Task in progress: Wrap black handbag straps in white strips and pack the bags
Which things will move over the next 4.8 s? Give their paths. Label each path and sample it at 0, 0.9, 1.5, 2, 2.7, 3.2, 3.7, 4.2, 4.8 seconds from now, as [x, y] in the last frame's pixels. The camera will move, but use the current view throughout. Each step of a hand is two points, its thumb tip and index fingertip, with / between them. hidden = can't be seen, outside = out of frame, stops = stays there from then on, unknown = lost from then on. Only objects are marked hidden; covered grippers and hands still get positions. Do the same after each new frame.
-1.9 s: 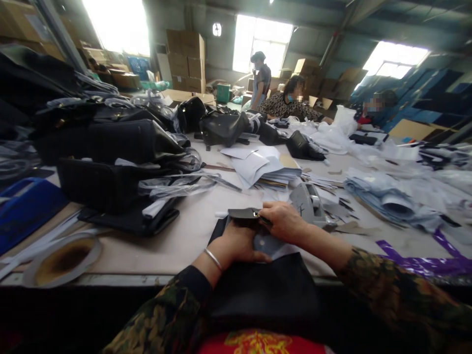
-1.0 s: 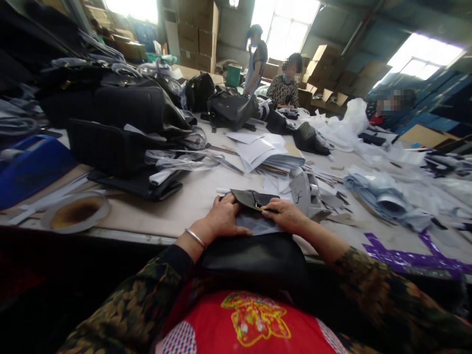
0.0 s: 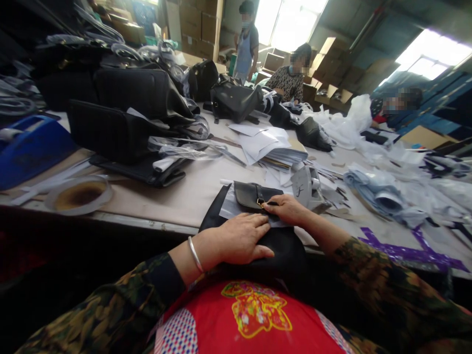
white tissue paper sheet: [237, 207] [255, 222] [258, 227] [258, 227] [258, 227] [258, 227] [258, 227] [258, 227] [236, 228]
left hand: [272, 254]/[270, 228] [248, 229]/[245, 221] [224, 217]/[219, 216] [246, 217]/[250, 215] [249, 202]/[243, 203] [257, 236]/[256, 228] [251, 224]/[249, 228] [242, 228]/[242, 233] [235, 213]/[237, 213]
right hand: [264, 207]/[266, 213] [262, 217]/[264, 219] [263, 224]/[259, 223] [262, 223]/[260, 220] [263, 213]/[258, 212] [262, 208]/[260, 210] [262, 208]/[261, 211] [262, 211]/[260, 213] [264, 222]/[257, 218]

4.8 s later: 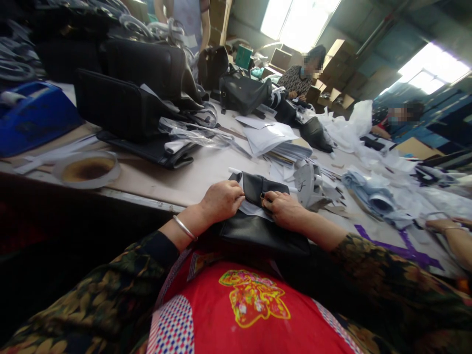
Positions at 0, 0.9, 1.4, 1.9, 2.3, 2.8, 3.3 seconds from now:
black handbag with buckled flap: [258, 224] [262, 218] [261, 221] [267, 213] [259, 210] [261, 217] [266, 201]
white rolled paper stick: [235, 171] [235, 171] [235, 171] [250, 152] [260, 140] [246, 173] [246, 167]
white tissue paper sheet: [251, 208] [268, 195] [280, 187] [290, 189] [287, 184] [291, 195] [290, 194]
left hand: [244, 198]/[245, 199] [238, 177]/[225, 190] [274, 209]/[279, 196] [272, 219]/[279, 200] [267, 216]/[276, 200] [274, 218]/[278, 199] [267, 209]/[269, 195]
right hand: [269, 211]/[261, 207] [293, 191]/[287, 192] [280, 188]/[279, 177] unknown

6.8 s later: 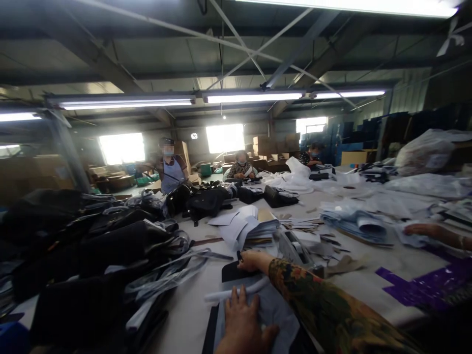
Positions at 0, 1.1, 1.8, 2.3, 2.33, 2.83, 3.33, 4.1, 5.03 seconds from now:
black handbag with buckled flap: [254, 320] outside outside outside outside outside outside outside outside
white tissue paper sheet: [265, 310] [275, 332] [269, 334] [269, 345] [269, 344] outside [274, 347] stops
left hand: [276, 330]/[258, 298] [274, 333]/[262, 297] outside outside/[262, 351] outside outside [263, 350]/[253, 309] outside/[271, 349] outside/[280, 336]

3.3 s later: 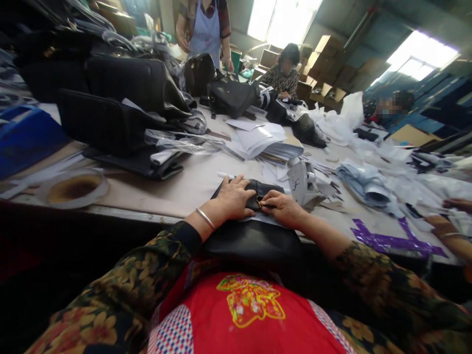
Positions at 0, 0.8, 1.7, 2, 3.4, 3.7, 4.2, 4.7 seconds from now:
left hand: [253, 214]/[255, 193] [257, 218]/[264, 216] [264, 224]/[269, 214] [260, 215]/[267, 216] [264, 200]/[259, 203] [261, 200]/[258, 203] [260, 201]/[253, 205] [262, 202]/[254, 206]
right hand: [262, 208]/[258, 210] [261, 217]/[260, 218] [270, 238]/[270, 232] [272, 238]/[272, 232] [289, 221]/[287, 219] [288, 226]/[288, 226] [289, 216]/[286, 229] unknown

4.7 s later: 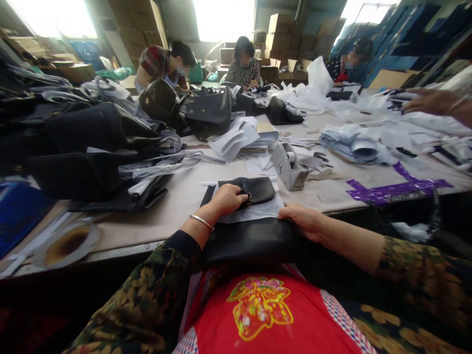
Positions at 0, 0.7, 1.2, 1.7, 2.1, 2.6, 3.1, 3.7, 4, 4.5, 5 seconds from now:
left hand: [246, 197]/[240, 204] [246, 197]/[240, 203] [252, 201]/[245, 206] [249, 213]/[254, 211] [251, 207]/[252, 208] [250, 205]/[248, 207] [223, 198]/[217, 206] [224, 208]/[218, 204] [221, 208]/[211, 203] [220, 207]/[208, 195] [245, 213]/[241, 192]

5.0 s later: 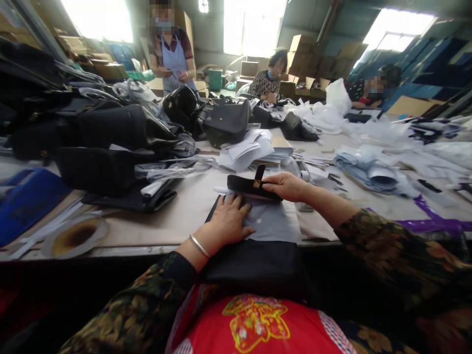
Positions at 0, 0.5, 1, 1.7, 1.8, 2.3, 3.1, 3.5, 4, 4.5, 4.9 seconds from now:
black handbag with buckled flap: [254, 248] [250, 247] [254, 248] [254, 251] [253, 248] [256, 250] [264, 249] [260, 249] [259, 249] [261, 250] [265, 250]
white tissue paper sheet: [265, 221] [263, 228] [234, 225] [242, 224] [241, 222] [247, 229] [256, 234] [255, 233] [261, 230] [267, 231] [258, 235]
left hand: [254, 230]/[252, 206] [247, 232]/[244, 205] [271, 308]/[264, 269] [232, 226]/[216, 219] [234, 226]/[218, 217] [231, 222]/[221, 219] [232, 229]/[232, 231] [243, 219]/[230, 217] [237, 218]/[227, 214] [257, 244]/[264, 241] [261, 257]/[259, 254]
right hand: [263, 188]/[258, 190] [264, 213]/[256, 214] [261, 230]/[243, 217] [259, 217]/[255, 210] [260, 218]/[255, 211] [259, 219]/[254, 212] [270, 225]/[260, 218] [269, 223]/[260, 219] [270, 218]/[265, 222] [268, 214]/[268, 221] [269, 225]/[269, 232]

